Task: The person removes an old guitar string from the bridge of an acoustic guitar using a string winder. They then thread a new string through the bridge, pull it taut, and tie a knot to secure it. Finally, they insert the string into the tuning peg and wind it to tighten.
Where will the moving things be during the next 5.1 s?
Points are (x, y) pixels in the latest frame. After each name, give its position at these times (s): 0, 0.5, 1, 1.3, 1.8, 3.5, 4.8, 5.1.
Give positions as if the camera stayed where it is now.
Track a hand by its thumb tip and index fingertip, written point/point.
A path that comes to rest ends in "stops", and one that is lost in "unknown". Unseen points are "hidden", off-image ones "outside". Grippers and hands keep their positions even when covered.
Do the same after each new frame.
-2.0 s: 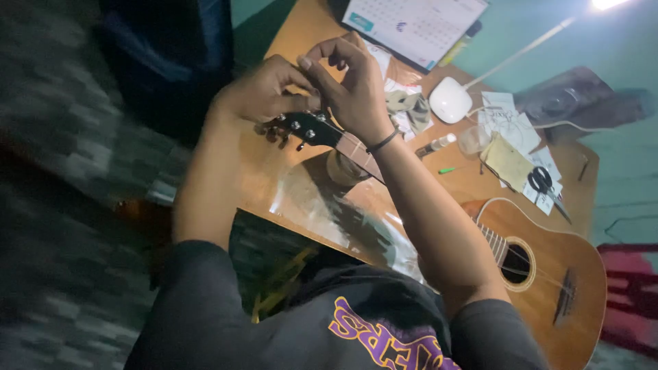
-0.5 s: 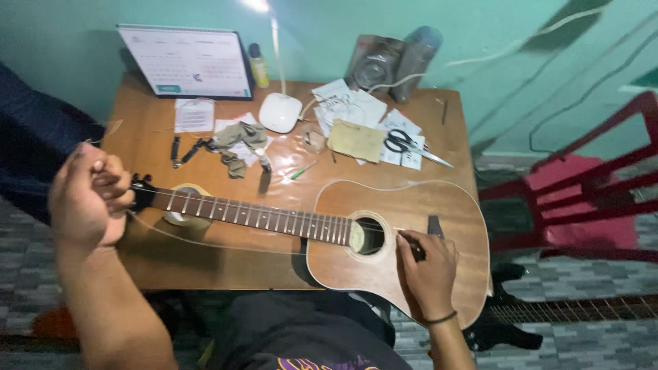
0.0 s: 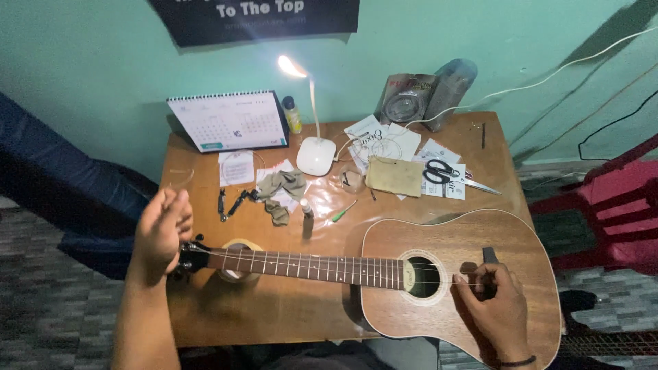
black string winder tool: (237, 203) (237, 203) (237, 203) (237, 203) (237, 203) (233, 201) (467, 348) outside
guitar string with yellow ball end: (308, 273) (305, 275) (327, 313) (382, 329) (383, 338) (390, 333) (437, 351) (427, 348)
left hand: (185, 195)/(176, 209) (150, 226)/(155, 251) (197, 280)/(182, 294) (383, 311)/(375, 296) (334, 216)/(331, 212) (239, 189)/(235, 182) outside/(460, 355) outside
right hand: (458, 280)/(477, 279) (466, 271)/(480, 274) (455, 304)/(459, 306) (413, 320)/(415, 320) (417, 334)/(409, 317) (417, 327)/(423, 300) outside/(496, 352) outside

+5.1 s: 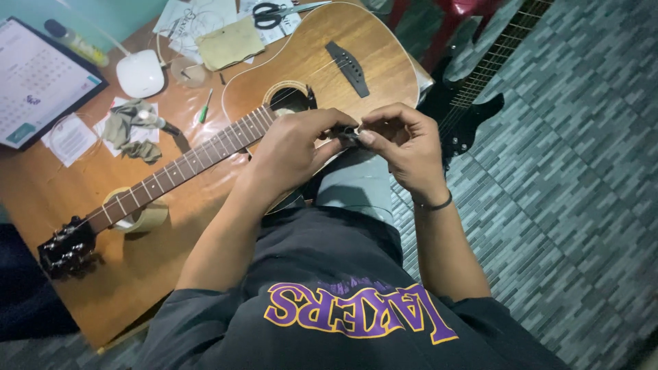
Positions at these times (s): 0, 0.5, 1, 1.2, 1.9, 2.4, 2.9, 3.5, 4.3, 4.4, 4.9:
black string winder tool: (347, 135) (294, 123) (295, 143) (277, 145) (272, 142) (258, 92) (264, 73) (280, 49) (273, 70) (273, 69) (269, 78)
guitar string with yellow ball end: (324, 156) (314, 165) (310, 173) (308, 176) (311, 163) (312, 154) stops
left hand: (347, 142)/(354, 123) (280, 115)/(286, 112) (268, 120)/(304, 129) (250, 115)/(281, 119) (298, 139)/(295, 133) (259, 101)/(259, 110) (310, 72)/(312, 76) (309, 77)/(316, 81) (315, 71)/(319, 77) stops
right hand: (358, 132)/(365, 114) (356, 138)/(366, 134) (358, 153)/(362, 149) (339, 169)/(340, 157) (300, 203)/(298, 186) (356, 126)/(358, 119) (365, 78)/(358, 63) (365, 78)/(359, 64) (358, 75)/(349, 59) stops

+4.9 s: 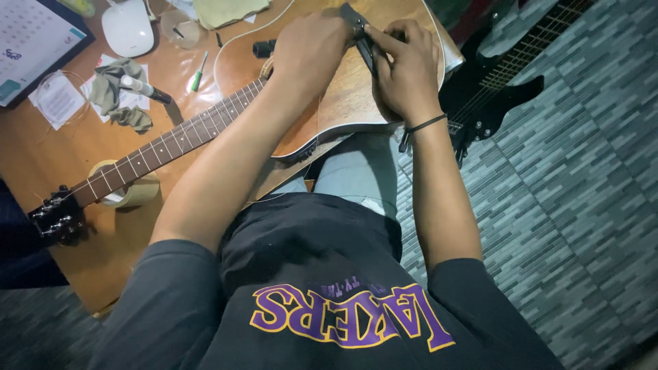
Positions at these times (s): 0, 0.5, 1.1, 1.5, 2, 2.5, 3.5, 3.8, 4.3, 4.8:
black string winder tool: (269, 48) (272, 59) (277, 70) (270, 48) (275, 74) (279, 76) (276, 75) (278, 72) (338, 29) outside
guitar string with yellow ball end: (315, 139) (315, 139) (315, 139) (315, 139) (315, 139) (335, 128) (376, 106) (375, 113) (384, 115) (372, 123)
left hand: (333, 41)/(334, 46) (336, 42)/(336, 46) (332, 46)/(334, 55) (330, 38)/(331, 40) (329, 42)/(338, 47) (329, 45)/(337, 49) (344, 43)/(347, 40) (340, 42)/(351, 36) (341, 38)/(330, 25) (355, 34)/(349, 15)
right hand: (380, 51)/(366, 29) (381, 52)/(366, 29) (382, 53)/(366, 31) (379, 50)/(366, 30) (378, 47)/(365, 31) (379, 47)/(366, 29) (366, 25)/(371, 33) (371, 16)/(374, 20) (385, 17)/(386, 20) (374, 13)/(370, 19)

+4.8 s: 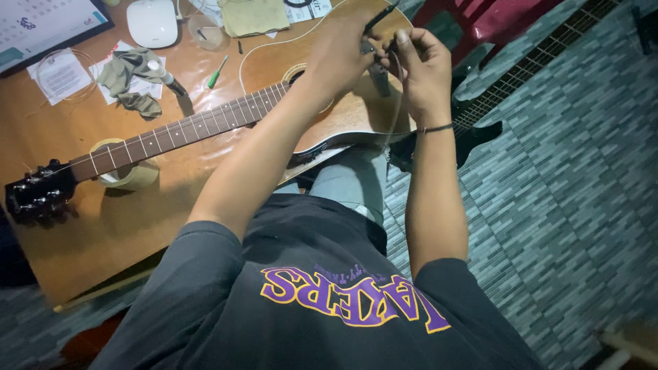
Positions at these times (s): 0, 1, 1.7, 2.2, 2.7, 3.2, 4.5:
black string winder tool: (372, 25) (350, 54) (300, 37) (124, 99) (51, 67) (87, 75) (225, 53)
guitar string with yellow ball end: (396, 118) (354, 142) (330, 148) (214, 221) (171, 202) (173, 199) (149, 206)
left hand: (374, 54)/(373, 38) (378, 33)/(361, 33) (346, 43)/(312, 52) (184, 67)/(163, 102) (173, 70)/(155, 95) (207, 83)/(196, 71) (52, 87)/(125, 110)
right hand: (400, 36)/(394, 41) (386, 61)/(390, 51) (365, 59)/(366, 51) (226, 6)/(234, 5) (175, 16)/(180, 16) (140, 71)/(145, 70) (257, 2)/(266, 6)

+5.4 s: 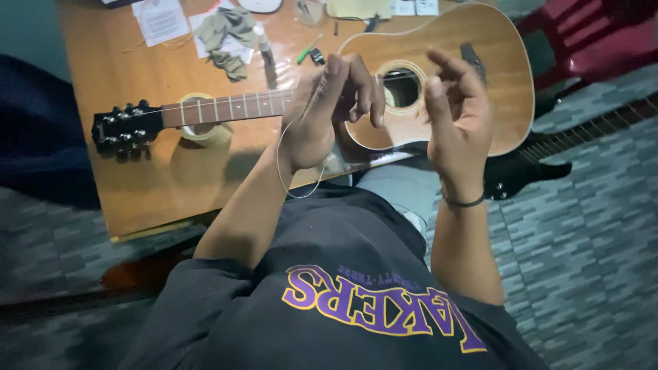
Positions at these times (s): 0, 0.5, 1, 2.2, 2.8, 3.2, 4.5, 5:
guitar string with yellow ball end: (293, 192) (315, 216) (319, 161) (424, 117) (453, 92) (459, 74) (415, 148) (451, 94)
left hand: (332, 60)/(368, 109) (391, 83)/(391, 105) (400, 119)/(378, 104) (408, 111)/(386, 94) (413, 123)/(415, 115) (423, 127)/(431, 118) (381, 119)/(404, 49) (389, 116)/(407, 102)
right hand: (431, 80)/(427, 58) (385, 179)/(393, 186) (339, 226)/(336, 229) (441, 123)/(460, 138) (452, 136)/(469, 138) (438, 137)/(459, 141) (425, 158)/(406, 142) (468, 140)/(458, 135)

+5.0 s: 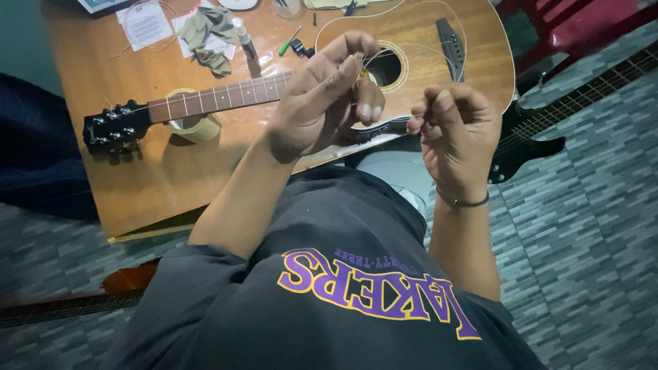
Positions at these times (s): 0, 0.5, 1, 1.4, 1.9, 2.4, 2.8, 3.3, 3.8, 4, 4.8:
guitar string with yellow ball end: (416, 46) (429, 38) (417, 24) (419, 36) (458, 80) (425, 49) (429, 50) (455, 62) (431, 44) (428, 34) (427, 105)
left hand: (356, 70)/(374, 57) (375, 66)/(368, 66) (354, 36)/(349, 51) (350, 28)/(352, 40) (323, 12)/(318, 32) (333, 21)/(324, 34) (339, 25)/(327, 39) (378, 52)/(359, 72) (397, 68)/(381, 79) (399, 69)/(383, 86) (361, 51)/(338, 75)
right hand: (441, 96)/(432, 93) (444, 89)/(437, 85) (426, 87)/(424, 75) (457, 81)/(459, 68) (583, 79)/(582, 56) (592, 98)/(587, 82) (589, 107)/(568, 124) (536, 87)/(536, 110) (492, 67)/(503, 83) (477, 64)/(488, 80) (550, 36)/(558, 56)

